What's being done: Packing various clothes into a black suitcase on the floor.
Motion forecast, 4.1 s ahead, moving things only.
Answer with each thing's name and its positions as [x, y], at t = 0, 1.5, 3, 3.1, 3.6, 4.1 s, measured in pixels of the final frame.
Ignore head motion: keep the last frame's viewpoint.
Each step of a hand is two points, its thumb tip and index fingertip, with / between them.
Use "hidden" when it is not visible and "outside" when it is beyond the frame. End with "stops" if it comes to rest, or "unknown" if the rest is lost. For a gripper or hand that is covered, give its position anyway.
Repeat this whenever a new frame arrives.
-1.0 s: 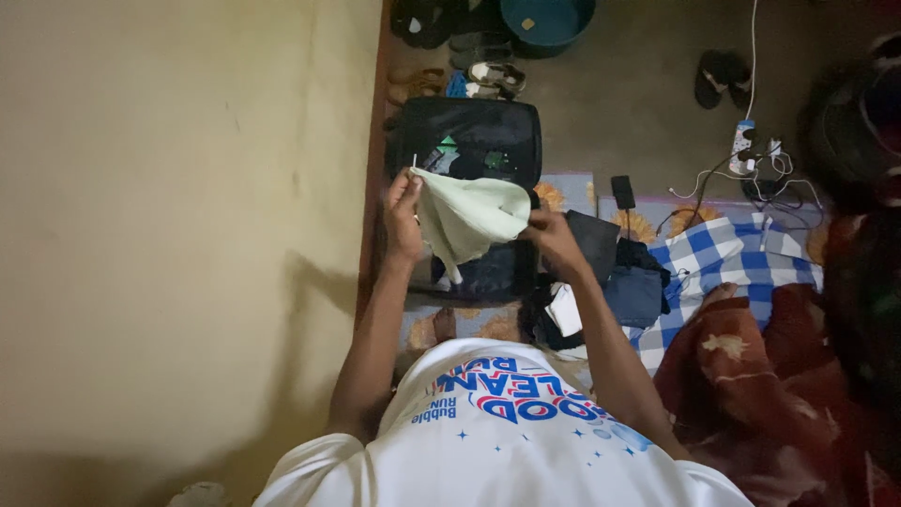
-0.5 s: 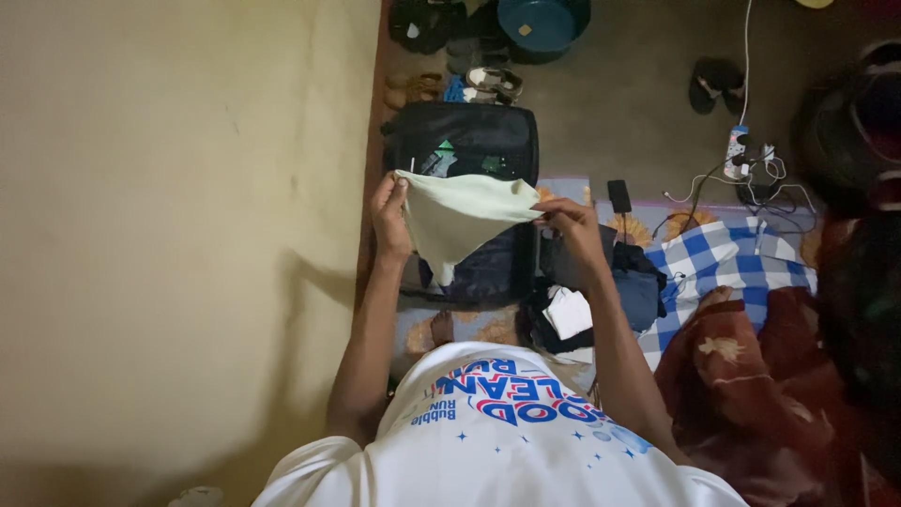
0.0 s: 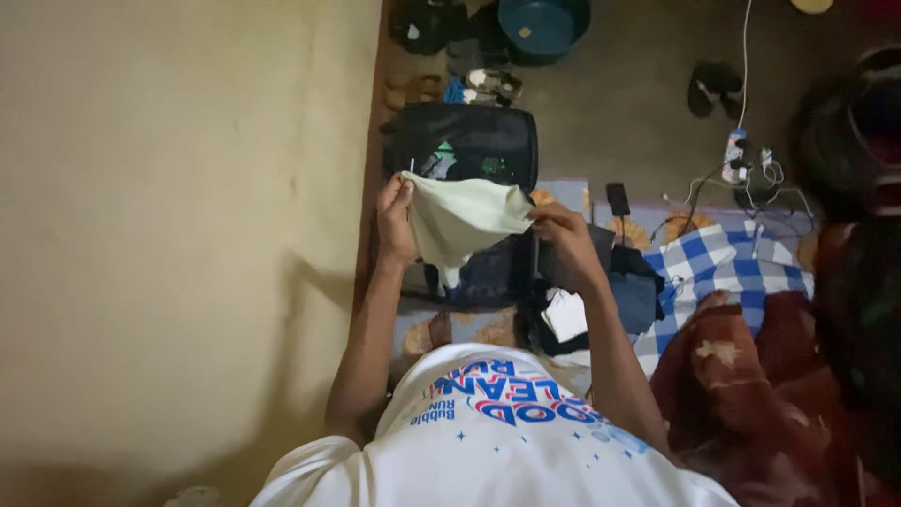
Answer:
pale green cloth: [462, 221] [465, 230] [497, 202] [490, 208] [506, 238] [496, 231]
left hand: [407, 181]/[419, 188] [417, 189]/[428, 192] [424, 149]/[443, 153] [430, 147]/[446, 150] [451, 211]/[454, 212] [453, 210]/[460, 210]
right hand: [544, 226]/[533, 224] [535, 214]/[536, 225] [529, 233]/[532, 209] [522, 237]/[519, 218] [567, 206]/[557, 204] [561, 211]/[543, 222]

